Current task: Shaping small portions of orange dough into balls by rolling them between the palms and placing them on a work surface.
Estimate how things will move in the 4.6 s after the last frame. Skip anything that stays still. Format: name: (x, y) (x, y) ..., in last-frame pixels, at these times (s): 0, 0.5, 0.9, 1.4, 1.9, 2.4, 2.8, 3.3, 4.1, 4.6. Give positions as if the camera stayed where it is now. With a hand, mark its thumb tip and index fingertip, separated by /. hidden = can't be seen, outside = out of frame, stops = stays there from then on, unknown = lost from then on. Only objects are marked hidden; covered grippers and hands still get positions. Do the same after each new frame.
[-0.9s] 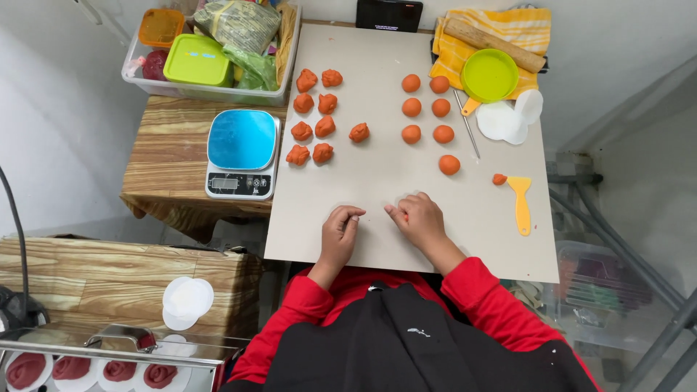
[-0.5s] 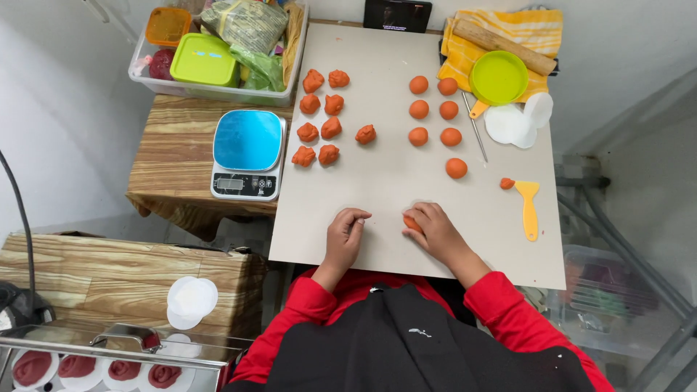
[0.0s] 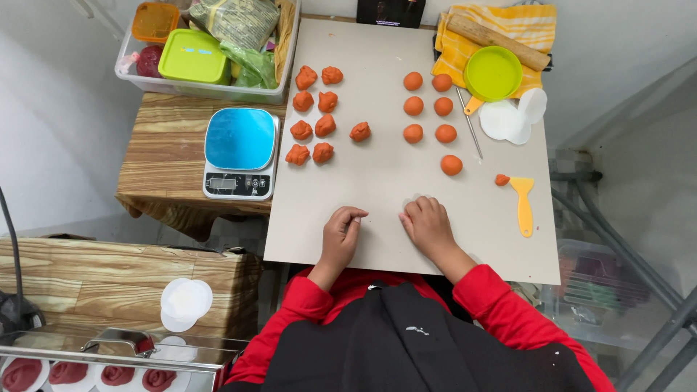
right hand: (401, 216)/(411, 218) (377, 175)/(389, 180) (409, 206)/(425, 220) (364, 184)/(385, 178) (375, 196)/(392, 198) (371, 209)/(393, 202) (365, 177)/(383, 176) (403, 215)/(417, 214) (366, 181)/(379, 184) (372, 230)/(394, 230)

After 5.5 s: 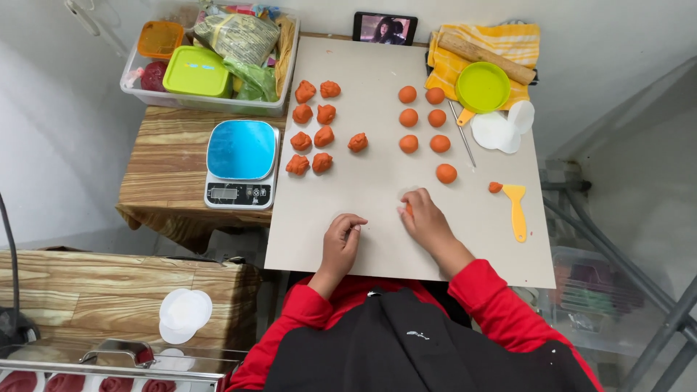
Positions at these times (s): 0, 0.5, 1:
right hand: (402, 211)/(404, 201) (379, 205)/(394, 200) (365, 177)/(382, 186)

